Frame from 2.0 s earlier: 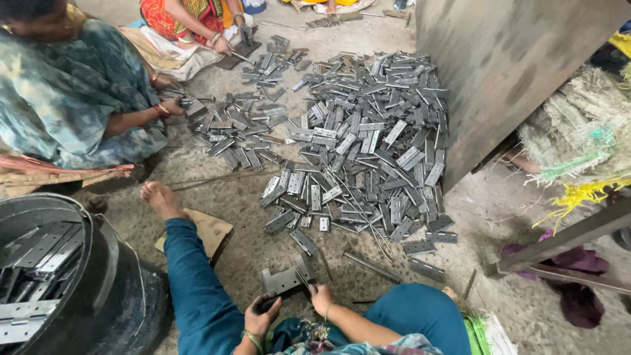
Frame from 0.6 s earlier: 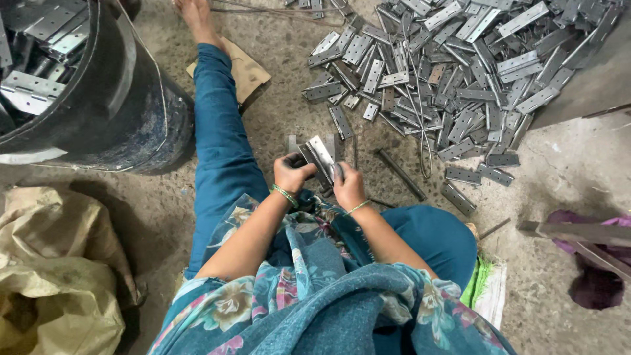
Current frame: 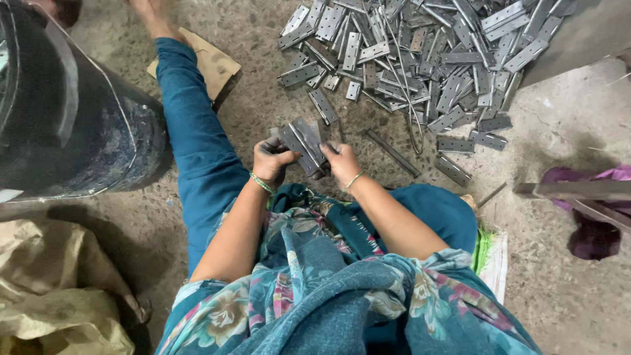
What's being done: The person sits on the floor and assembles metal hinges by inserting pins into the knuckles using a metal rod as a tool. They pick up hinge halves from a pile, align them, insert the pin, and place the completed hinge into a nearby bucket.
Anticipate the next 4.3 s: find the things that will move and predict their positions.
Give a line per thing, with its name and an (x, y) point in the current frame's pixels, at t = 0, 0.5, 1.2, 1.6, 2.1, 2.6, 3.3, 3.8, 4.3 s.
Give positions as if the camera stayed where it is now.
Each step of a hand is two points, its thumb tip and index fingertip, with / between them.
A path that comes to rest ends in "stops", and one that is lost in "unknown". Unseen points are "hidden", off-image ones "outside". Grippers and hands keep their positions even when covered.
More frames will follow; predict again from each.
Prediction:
thick metal rod with a head: (391, 153) (390, 137) (374, 100) (314, 133) (334, 127) (361, 117) hidden hidden (385, 135)
steel hinge: (303, 147) (287, 130) (304, 134) (304, 137) (306, 138) (309, 136) hidden hidden hidden
steel hinge: (323, 106) (323, 106) (323, 106) (323, 106) (323, 106) (323, 106) (318, 103) (326, 101) (312, 140)
left hand: (297, 154)/(295, 139) (286, 135)/(283, 127) (296, 145)/(301, 129) (300, 150)/(305, 131) (301, 152)/(303, 136) (302, 152)/(305, 138) (115, 91)/(133, 64) (287, 144)/(285, 138) (289, 141)/(284, 134)
right hand: (322, 144)/(319, 146) (408, 151)/(407, 151) (374, 136)/(374, 138) (326, 151)/(329, 157) (343, 151)/(340, 163) (370, 135)/(377, 141) (324, 115)/(331, 106) (326, 105)/(335, 99) (315, 140)/(318, 137)

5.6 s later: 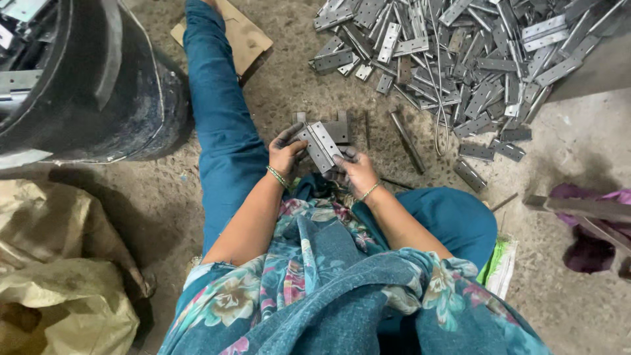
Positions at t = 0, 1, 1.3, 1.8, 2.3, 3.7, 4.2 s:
thick metal rod with a head: (406, 140) (395, 138) (381, 122) (343, 131) (364, 116) (412, 129) (412, 129)
steel hinge: (319, 147) (319, 137) (318, 135) (316, 140) (317, 131) hidden hidden
left hand: (306, 146)/(301, 126) (307, 146)/(318, 134) (310, 145)/(320, 131) (309, 146)/(319, 133) (308, 146)/(316, 134) outside outside
right hand: (337, 160)/(334, 152) (399, 159)/(406, 148) (381, 141)/(380, 144) (350, 151)/(355, 154) (371, 138)/(376, 140) (399, 115)/(419, 88) (404, 119)/(408, 106)

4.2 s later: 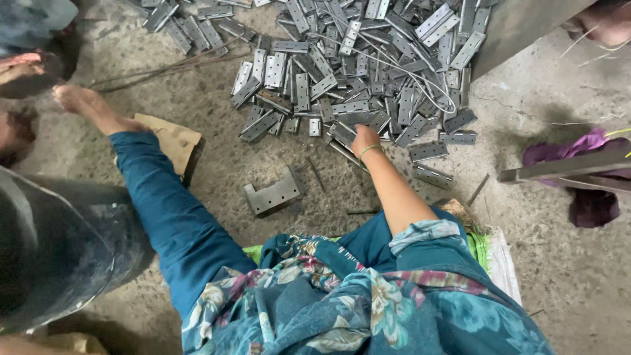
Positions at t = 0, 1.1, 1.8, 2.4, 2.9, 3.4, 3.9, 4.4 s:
steel hinge: (343, 134) (286, 186) hidden hidden hidden hidden hidden hidden
bunch of steel hinges: hidden hidden (259, 212) (248, 212) (256, 210) (249, 213) (245, 213) (232, 212)
steel hinge: hidden hidden hidden hidden hidden hidden (339, 143) (287, 183)
left hand: (137, 77)/(83, 78) outside (263, 217)/(263, 213) (263, 219)/(257, 215) (250, 210)/(253, 202) (257, 215)/(252, 204) (250, 210)/(246, 203) (236, 207)/(237, 201)
right hand: (354, 140)/(354, 127) (298, 195)/(299, 197) (307, 167)/(311, 157) (353, 140)/(355, 110) (335, 152)/(335, 149) (327, 153)/(330, 144) (348, 152)/(350, 150) (299, 184)/(296, 188)

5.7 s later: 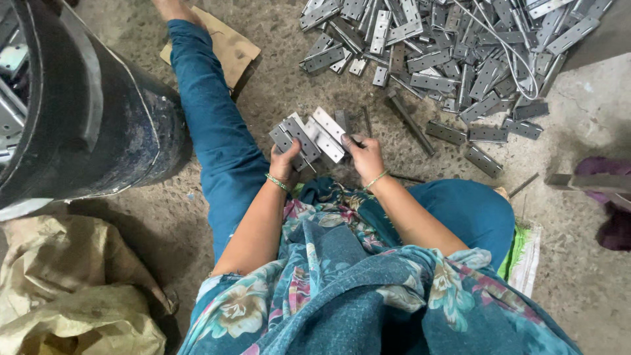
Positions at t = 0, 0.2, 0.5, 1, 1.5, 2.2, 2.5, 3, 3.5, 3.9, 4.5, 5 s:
bunch of steel hinges: (295, 140) (303, 137) (295, 137) (294, 140) (291, 141) (289, 142) (308, 144) (296, 146) (298, 140) (296, 142) (300, 144) (307, 138)
steel hinge: (446, 132) (446, 132) (445, 134) (443, 136) (387, 99) (349, 132) hidden hidden hidden hidden hidden hidden
steel hinge: (484, 161) (484, 161) (484, 161) (484, 161) (484, 161) (484, 161) (484, 161) (493, 159) (483, 145) (377, 96) (354, 137) (347, 131)
left hand: (299, 140)/(297, 134) (296, 142)/(303, 130) (299, 138)/(303, 129) (308, 151)/(301, 133) (302, 143)/(299, 131) (290, 139)/(295, 130) (299, 143)/(307, 133) (301, 142)/(301, 134) (301, 138)/(299, 130) (300, 138)/(302, 131) (304, 137)/(305, 128) (318, 145)/(312, 133)
right hand: (343, 139)/(341, 140) (320, 169)/(325, 146) (426, 127)/(427, 124) (451, 132)/(449, 126) (385, 111)/(382, 108) (358, 137)/(358, 133) (325, 173)/(326, 158) (504, 170)/(501, 159) (488, 150)/(491, 133) (382, 118)/(378, 106) (362, 143)/(358, 147) (356, 148)/(357, 142)

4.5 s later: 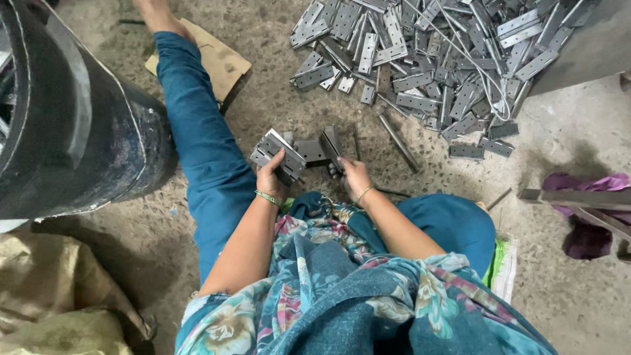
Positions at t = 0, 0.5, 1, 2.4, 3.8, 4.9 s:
bunch of steel hinges: (278, 156) (285, 150) (282, 153) (283, 160) (282, 163) (304, 161)
steel hinge: (332, 150) (325, 144) (310, 162) hidden hidden hidden
steel hinge: (466, 152) (466, 152) (466, 152) hidden (333, 152) (324, 158)
left hand: (282, 150)/(283, 141) (297, 157)/(290, 146) (303, 158)/(294, 147) (283, 156)/(287, 147) (289, 159)/(286, 146) (312, 168)/(307, 153)
right hand: (340, 156)/(336, 159) (333, 160)/(335, 155) (321, 169)/(321, 157) (399, 138)/(396, 123) (337, 154)/(337, 155) (332, 164)/(329, 165)

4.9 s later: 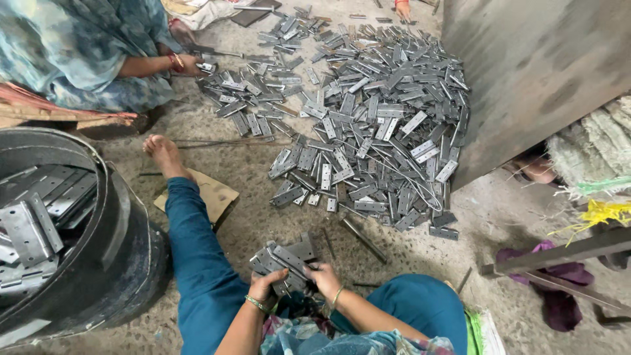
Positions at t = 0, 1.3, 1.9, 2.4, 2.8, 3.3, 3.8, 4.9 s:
thick metal rod with a head: (363, 240) (363, 240) (363, 240) (346, 224) (344, 224) (317, 234) (297, 244) (302, 245)
bunch of steel hinges: (278, 266) (288, 258) (287, 241) (282, 246) (287, 249) (295, 246) stops
left hand: (285, 271)/(280, 259) (295, 264)/(298, 258) (299, 247)/(283, 230) (294, 254)/(287, 239) (296, 255)/(288, 239) (301, 254)/(294, 236) stops
right hand: (304, 268)/(301, 270) (298, 276)/(301, 255) (302, 254)/(301, 234) (360, 244)/(362, 238) (351, 239)/(356, 239) (325, 248)/(328, 243) (318, 257)/(319, 254) (317, 265)/(322, 265)

